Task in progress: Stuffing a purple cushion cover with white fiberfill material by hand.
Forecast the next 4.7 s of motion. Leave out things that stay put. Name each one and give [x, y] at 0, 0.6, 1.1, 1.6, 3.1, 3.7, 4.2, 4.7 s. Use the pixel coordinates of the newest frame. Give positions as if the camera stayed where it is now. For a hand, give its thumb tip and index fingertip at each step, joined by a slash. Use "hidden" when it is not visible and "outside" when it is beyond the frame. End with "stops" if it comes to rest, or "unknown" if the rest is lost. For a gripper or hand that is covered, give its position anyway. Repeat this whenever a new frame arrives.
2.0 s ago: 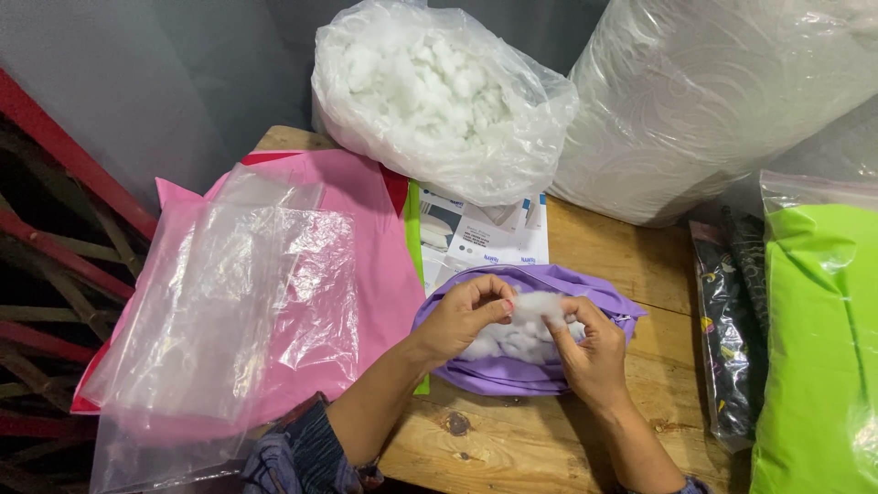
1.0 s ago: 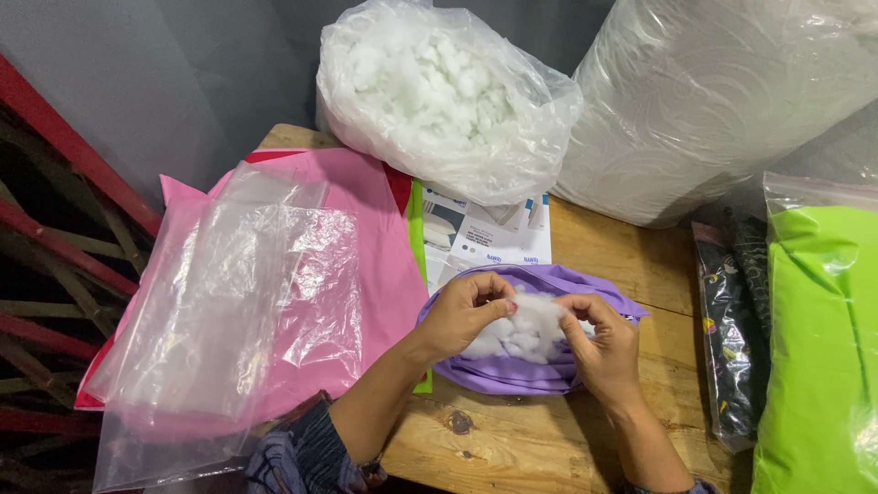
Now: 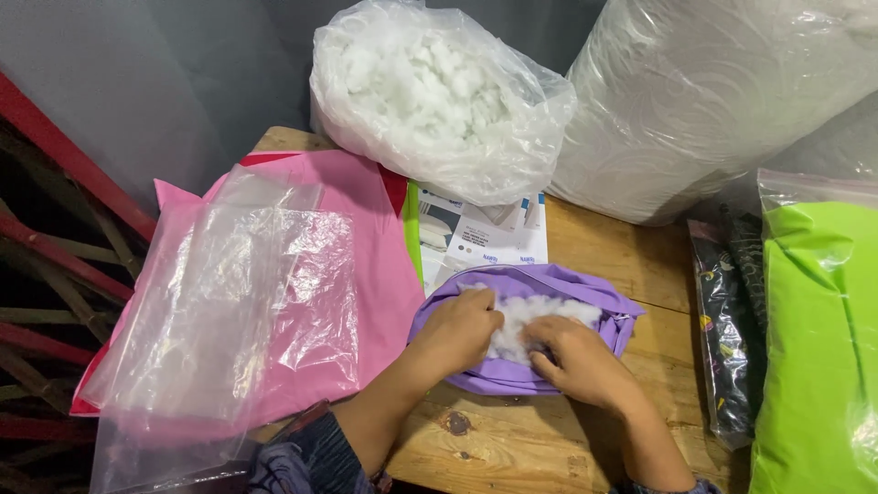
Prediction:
white fiberfill clump: [525, 322] [524, 323] [527, 324] [508, 329] [519, 333] [525, 330] [537, 326] [523, 327]
left hand: [486, 331]/[492, 331] [504, 330]/[503, 326] [501, 303]/[499, 301] [482, 332]/[463, 321] [518, 326]/[518, 294] [520, 342]/[519, 301] [525, 346]/[516, 331] [524, 339]/[515, 303]
right hand: [534, 357]/[527, 342] [535, 344]/[523, 315] [558, 304]/[557, 289] [523, 336]/[522, 312] [514, 330]/[513, 297] [522, 329]/[522, 295] [560, 326]/[562, 322] [526, 335]/[519, 299]

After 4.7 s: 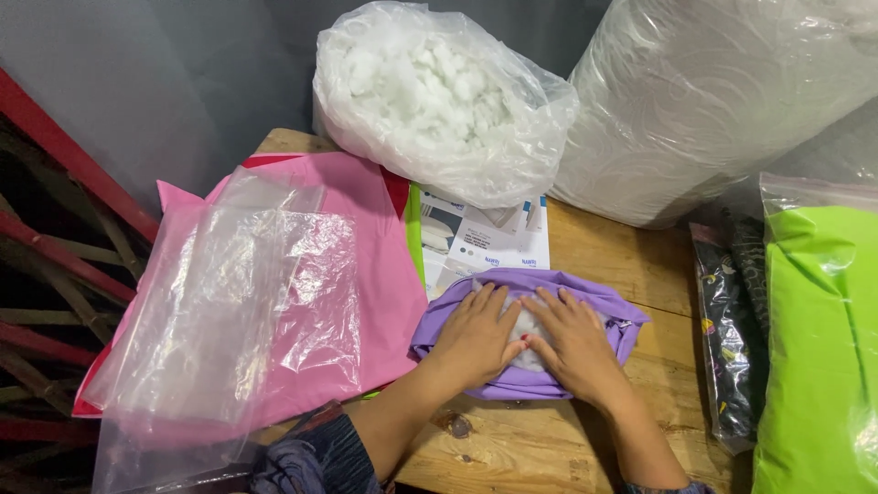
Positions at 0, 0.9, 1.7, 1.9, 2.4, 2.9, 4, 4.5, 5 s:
white fiberfill tuft: hidden hidden [438, 104] [451, 99] [489, 198] [520, 294] [502, 294] [511, 312] [506, 315]
left hand: [526, 341]/[517, 305] [483, 218]/[482, 198] [414, 108]/[419, 112] [438, 98]/[437, 98] [489, 176]/[488, 171] [512, 309]/[536, 288] [494, 298]/[510, 267] [510, 322]/[528, 299] [509, 330]/[528, 317]
right hand: [527, 337]/[521, 301] [489, 229]/[487, 206] [449, 126]/[448, 119] [466, 103]/[463, 92] [502, 189]/[497, 169] [560, 305]/[566, 278] [555, 307]/[551, 295] [537, 324]/[522, 309] [572, 353]/[566, 352]

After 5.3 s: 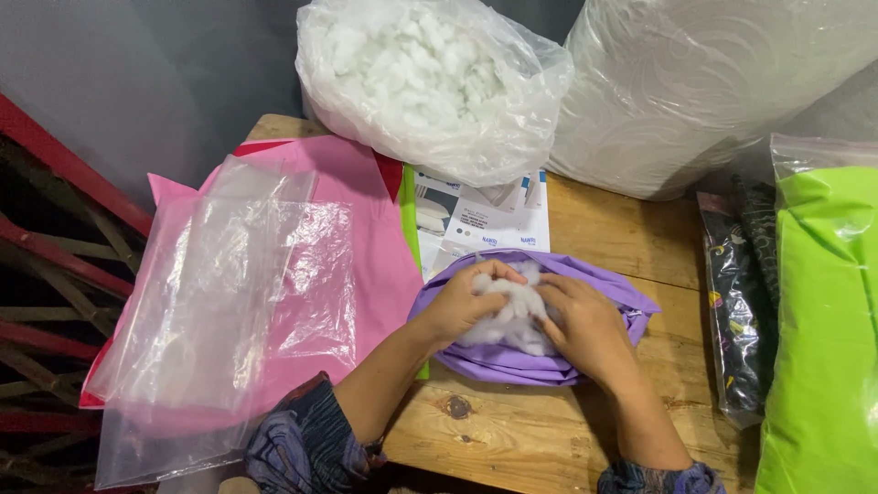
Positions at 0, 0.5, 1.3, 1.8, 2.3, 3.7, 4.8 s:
white fiberfill clump: [514, 321] [516, 328] [516, 328] [516, 328] [516, 328] [516, 328] [519, 303]
white fiberfill tuft: [512, 295] [512, 292] [521, 288] [531, 280] [531, 286] [519, 290] hidden
left hand: [504, 303]/[521, 278] [506, 306]/[522, 264] [517, 293]/[516, 280] [498, 288]/[509, 262] [511, 289]/[516, 271] [506, 298]/[527, 268] [467, 318]/[481, 288]
right hand: [540, 319]/[534, 295] [530, 299]/[524, 285] [545, 300]/[537, 289] [562, 281]/[570, 260] [548, 291]/[563, 264] [520, 308]/[528, 282] [495, 320]/[490, 320]

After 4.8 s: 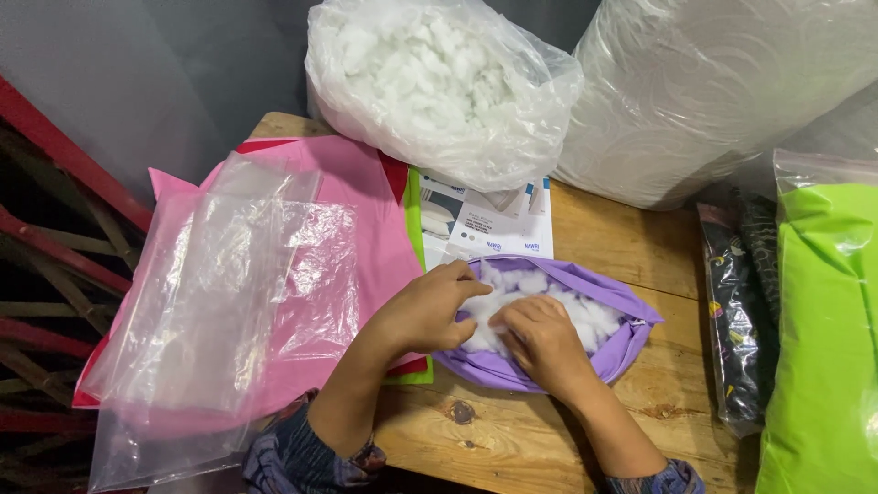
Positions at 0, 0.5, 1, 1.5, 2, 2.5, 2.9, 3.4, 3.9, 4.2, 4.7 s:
left hand: [473, 323]/[486, 294] [474, 331]/[486, 319] [455, 288]/[457, 289] [488, 329]/[492, 312] [505, 305]/[509, 284] [505, 316]/[514, 286] [504, 329]/[498, 311] [509, 319]/[511, 284] [515, 317]/[522, 292] [517, 303]/[524, 281] [425, 135]/[429, 131]
right hand: [499, 326]/[494, 325] [526, 309]/[535, 302] [484, 348]/[478, 337] [500, 341]/[502, 292] [528, 306]/[530, 281] [528, 316]/[526, 287] [540, 342]/[542, 336] [515, 322]/[515, 285] [518, 315]/[517, 277] [529, 300]/[522, 270] [466, 131]/[461, 106]

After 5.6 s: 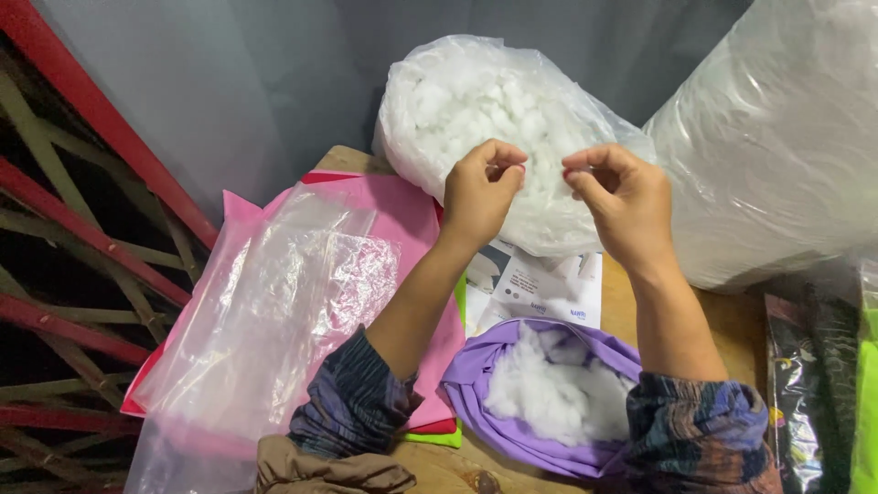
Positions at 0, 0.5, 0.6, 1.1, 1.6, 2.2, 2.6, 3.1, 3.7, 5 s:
white fiberfill clump: [553, 388] [553, 388] [553, 388] [553, 388] [553, 388] [553, 388] [572, 391] [590, 395] [589, 395] [577, 383]
white fiberfill tuft: [546, 185] [573, 329] [568, 342] [570, 370] [589, 371] [698, 351] hidden hidden hidden hidden
left hand: [515, 172]/[521, 161] [552, 317]/[546, 311] [548, 324]/[543, 316] [562, 357]/[564, 347] [576, 389]/[579, 364] [530, 324]/[536, 309] [563, 364]/[561, 368] [591, 389]/[594, 346] [594, 409]/[585, 400] [562, 395]/[563, 370]
right hand: [572, 176]/[569, 161] [595, 376]/[582, 360] [576, 393]/[570, 371] [558, 398]/[561, 395] [603, 385]/[600, 390] [705, 372]/[704, 381] [617, 405]/[611, 386] [640, 392]/[635, 378] [611, 408]/[610, 396] [625, 378]/[623, 352]

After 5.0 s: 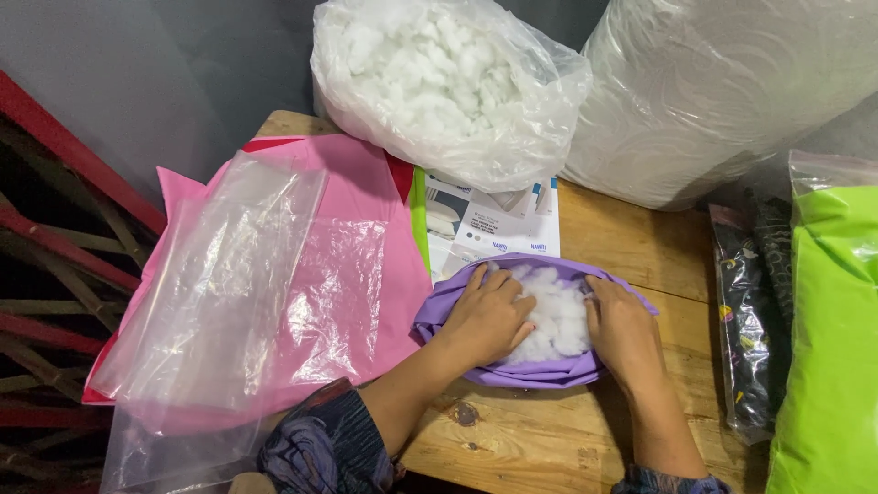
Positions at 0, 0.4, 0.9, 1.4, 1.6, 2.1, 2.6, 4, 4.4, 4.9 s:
purple cushion cover: [534, 322] [536, 325] [541, 324] [533, 324] [538, 323] [536, 325] [543, 319] [554, 308] [549, 315] [548, 333]
white fiberfill clump: [547, 317] [544, 322] [552, 319] [557, 315] [551, 319] [555, 326] [546, 312] [591, 303] [554, 306] [541, 322]
left hand: [532, 327]/[530, 305] [529, 305]/[532, 289] [534, 325]/[516, 304] [543, 339]/[538, 309] [550, 325]/[537, 306] [549, 329]/[531, 299] [540, 347]/[537, 292] [608, 275]/[609, 274] [528, 334]/[531, 288] [519, 315]/[521, 275]
right hand: [589, 303]/[586, 280] [561, 315]/[558, 291] [578, 307]/[581, 287] [606, 315]/[606, 303] [571, 333]/[565, 311] [586, 306]/[592, 291] [540, 314]/[550, 279] [644, 288]/[640, 278] [540, 319]/[555, 285] [542, 317]/[539, 285]

